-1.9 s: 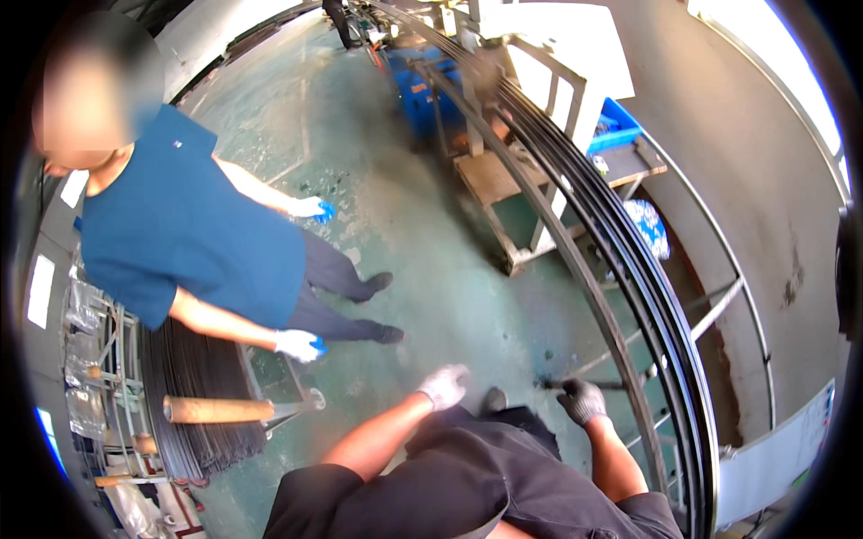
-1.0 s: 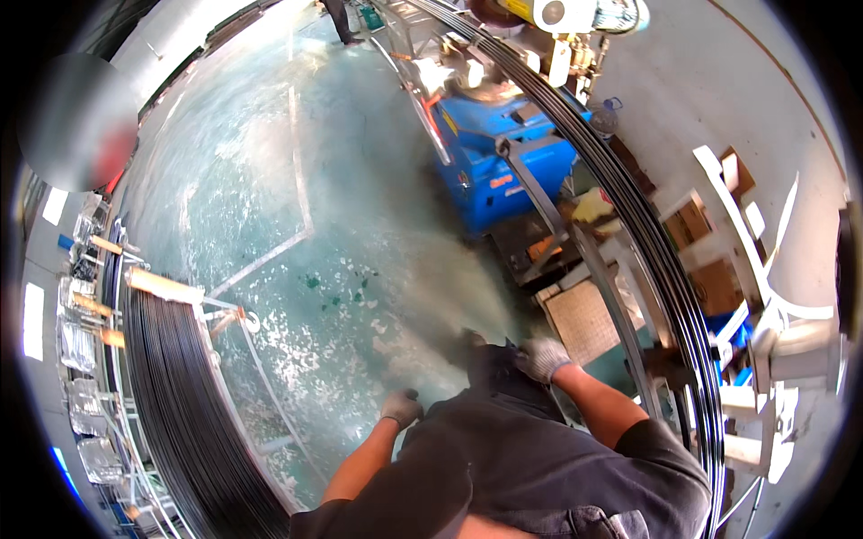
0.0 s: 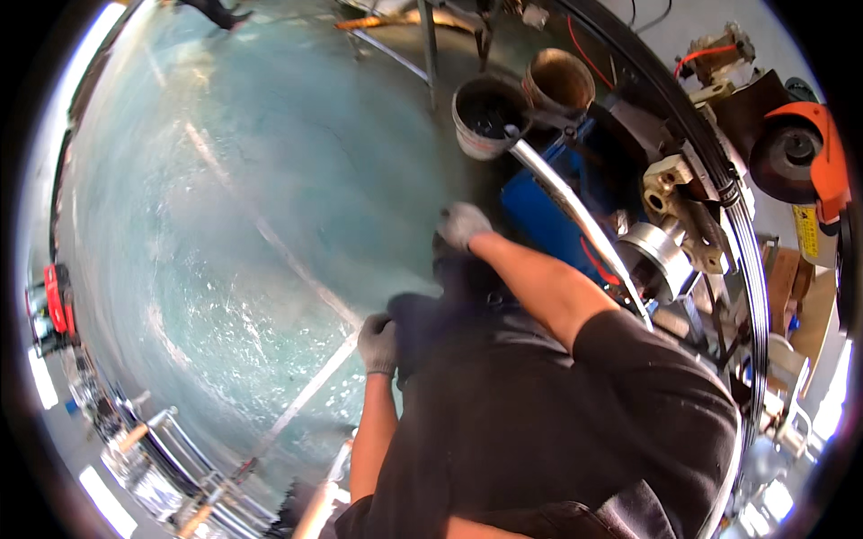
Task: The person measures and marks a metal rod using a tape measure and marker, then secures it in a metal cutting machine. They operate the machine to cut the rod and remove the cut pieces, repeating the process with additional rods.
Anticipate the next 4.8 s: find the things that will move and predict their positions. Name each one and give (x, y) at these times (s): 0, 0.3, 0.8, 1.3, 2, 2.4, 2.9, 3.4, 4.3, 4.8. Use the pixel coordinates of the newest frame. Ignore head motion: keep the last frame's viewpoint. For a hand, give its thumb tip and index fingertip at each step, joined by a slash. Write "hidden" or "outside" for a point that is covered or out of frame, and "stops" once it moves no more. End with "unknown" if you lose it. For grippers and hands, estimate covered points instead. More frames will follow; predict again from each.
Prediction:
short dark metal tube piece: hidden hidden hidden hidden (476, 102) (420, 88) (428, 82) (525, 84) (512, 104) (509, 116)
short dark metal tube piece: hidden hidden hidden hidden (484, 104) (422, 91) (575, 123) (740, 211) (737, 211) (732, 208)
left hand: (389, 325)/(388, 317) (362, 267)/(364, 261) (353, 230)/(353, 225) (351, 217)/(352, 212) (393, 140)/(397, 144) (402, 77)/(424, 93) (457, 89)/(466, 95) (519, 69)/(540, 85) (512, 85)/(526, 99) (517, 95)/(527, 108)
right hand: (445, 228)/(446, 219) (441, 155)/(447, 159) (499, 140)/(500, 138) (496, 149)/(497, 151) (486, 106)/(488, 105) (410, 86)/(418, 82) (441, 78)/(466, 61) (766, 229)/(757, 217) (735, 207)/(734, 202) (733, 213)/(731, 193)

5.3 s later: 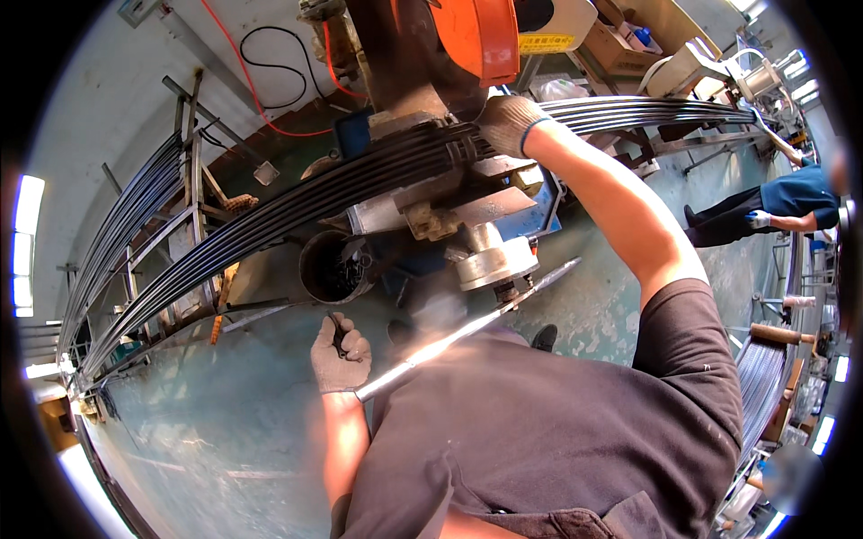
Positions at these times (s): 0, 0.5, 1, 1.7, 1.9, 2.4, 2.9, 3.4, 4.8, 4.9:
short dark metal tube piece: (337, 334) (340, 333) (337, 329) (330, 316) (340, 295) (438, 124) hidden hidden hidden hidden
left hand: (323, 316)/(336, 315) (328, 312)/(338, 312) (326, 310)/(336, 309) (318, 296)/(332, 296) (334, 271)/(344, 270) (442, 134)/(443, 138) (401, 130)/(407, 135) (383, 133)/(390, 132) (437, 121)/(438, 119) (439, 125)/(442, 125)
right hand: (492, 127)/(489, 124) (501, 123)/(498, 122) (513, 141)/(502, 133) (486, 140)/(473, 127) (478, 137)/(469, 121) (457, 134)/(459, 135) (473, 133)/(468, 128) (487, 132)/(485, 131) (454, 158)/(453, 147) (453, 160)/(452, 148)

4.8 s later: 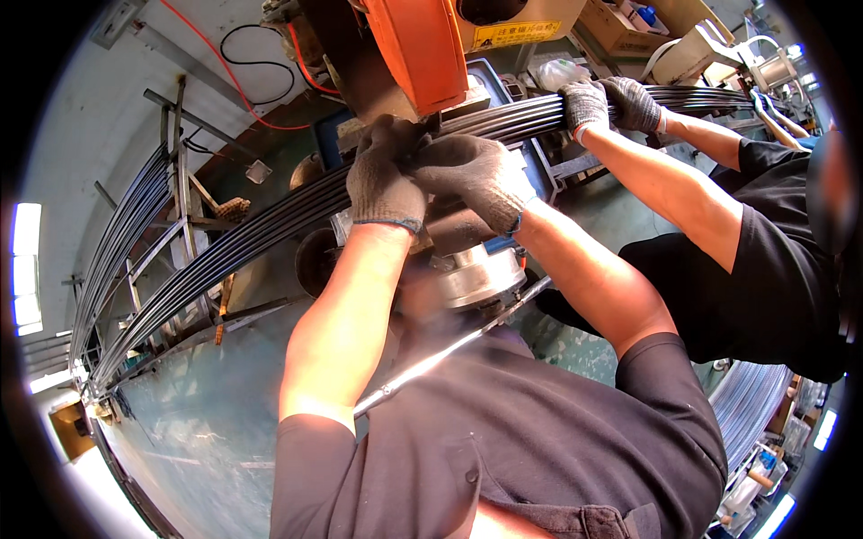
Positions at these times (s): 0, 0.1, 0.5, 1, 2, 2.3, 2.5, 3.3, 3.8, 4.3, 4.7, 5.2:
short dark metal tube piece: hidden hidden hidden hidden hidden hidden hidden hidden (341, 265) (283, 334) (278, 324) (320, 277)
short dark metal tube piece: hidden hidden hidden hidden hidden hidden hidden hidden (343, 259) (284, 337) (276, 340) (325, 301)
left hand: (406, 130)/(407, 127) (409, 133)/(413, 133) (376, 135)/(382, 134) (395, 156)/(400, 148) (283, 343)/(282, 336) (329, 389)/(331, 385) (331, 405)/(332, 403) (330, 406)/(328, 403) (332, 394)/(330, 393) (274, 325)/(292, 317) (291, 318)/(303, 318) (315, 291)/(327, 292)
right hand: (422, 175)/(425, 159) (421, 178)/(423, 160) (480, 129)/(473, 122) (463, 146)/(457, 142) (493, 403)/(502, 399) (397, 377)/(406, 370) (355, 332)/(358, 323) (352, 260)/(350, 250) (339, 260)/(343, 257) (280, 342)/(276, 326) (269, 349)/(273, 325) (309, 306)/(326, 290)

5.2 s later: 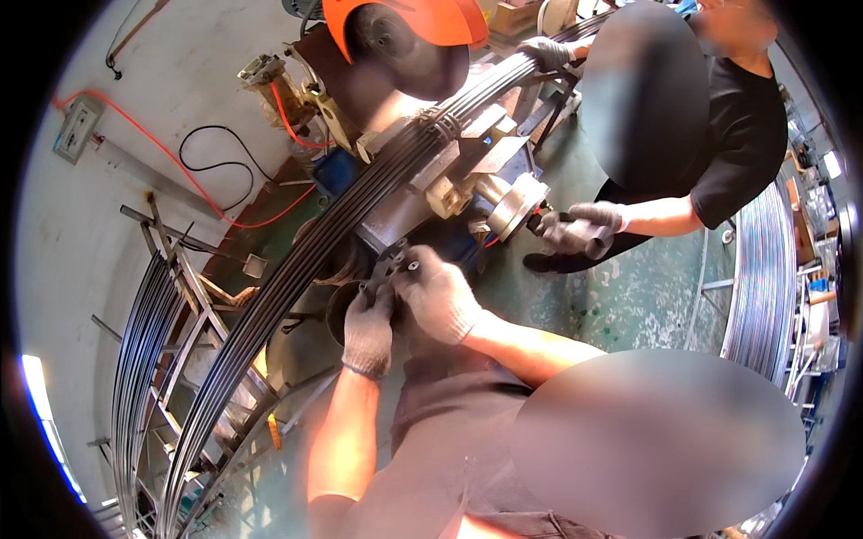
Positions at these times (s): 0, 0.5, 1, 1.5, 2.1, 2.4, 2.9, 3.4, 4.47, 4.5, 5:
short dark metal tube piece: (386, 269) (368, 188) (388, 157) (410, 127) (411, 128) (412, 131) (406, 134) (399, 137) (408, 143) (408, 143) hidden
short dark metal tube piece: (410, 267) (599, 148) (501, 106) (443, 90) (431, 107) (432, 107) hidden hidden hidden hidden hidden
left hand: (386, 284)/(397, 282) (379, 181)/(386, 176) (390, 157)/(389, 154) (407, 129)/(402, 132) (407, 131)/(397, 136) (403, 134)/(401, 138) (405, 129)/(402, 137) (392, 144)/(387, 148) (400, 151)/(392, 145) stops
right hand: (397, 277)/(405, 259) (563, 152)/(554, 154) (451, 93)/(447, 97) (442, 102)/(445, 104) (444, 106)/(445, 108) (444, 100)/(440, 99) (431, 104)/(424, 108) (447, 100)/(436, 102) (442, 109)/(434, 109) (443, 108)/(436, 108) (440, 101)/(435, 102)

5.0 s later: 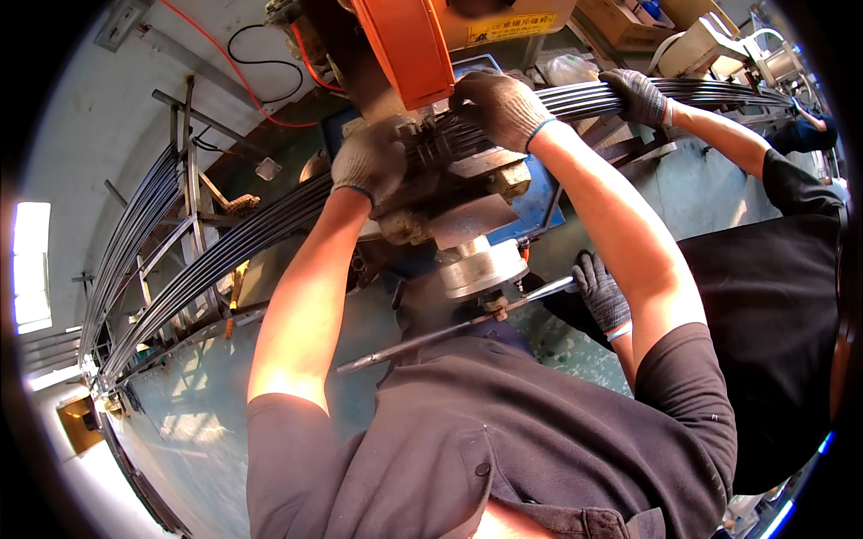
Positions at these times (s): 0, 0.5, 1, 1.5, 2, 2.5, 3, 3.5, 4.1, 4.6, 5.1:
left hand: (396, 147)/(397, 137) (391, 144)/(388, 138) (400, 140)/(400, 130) (401, 144)/(402, 127) (389, 142)/(403, 126) (400, 151)/(404, 142) (416, 150)/(411, 141) (429, 149)/(417, 140) (317, 190)/(324, 173) (308, 307)/(313, 297) (333, 375)/(339, 370)
right hand: (462, 109)/(457, 106) (464, 119)/(456, 114) (469, 122)/(459, 117) (473, 111)/(456, 98) (466, 104)/(462, 104) (479, 105)/(476, 104) (475, 109)/(470, 108) (462, 130)/(451, 125) (486, 115)/(468, 84) (516, 109)/(527, 86) (385, 395)/(391, 384)

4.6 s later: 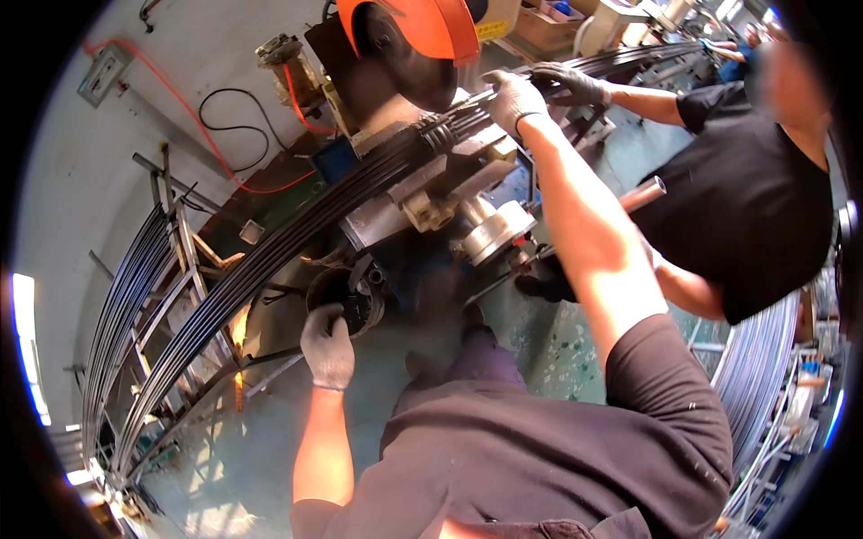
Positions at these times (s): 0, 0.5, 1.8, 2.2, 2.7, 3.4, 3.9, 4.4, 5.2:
left hand: (336, 322)/(339, 311) (370, 406)/(374, 400) (604, 430)/(601, 420) (679, 331)/(677, 326) (686, 181)/(684, 169) (585, 74)/(570, 58) stops
right hand: (482, 100)/(484, 83) (438, 385)/(440, 373) (629, 424)/(627, 417) (689, 376)/(688, 374) (695, 299)/(694, 299) (647, 87)/(643, 75) (615, 68)/(603, 44) (607, 72)/(597, 49) (607, 77)/(594, 50)

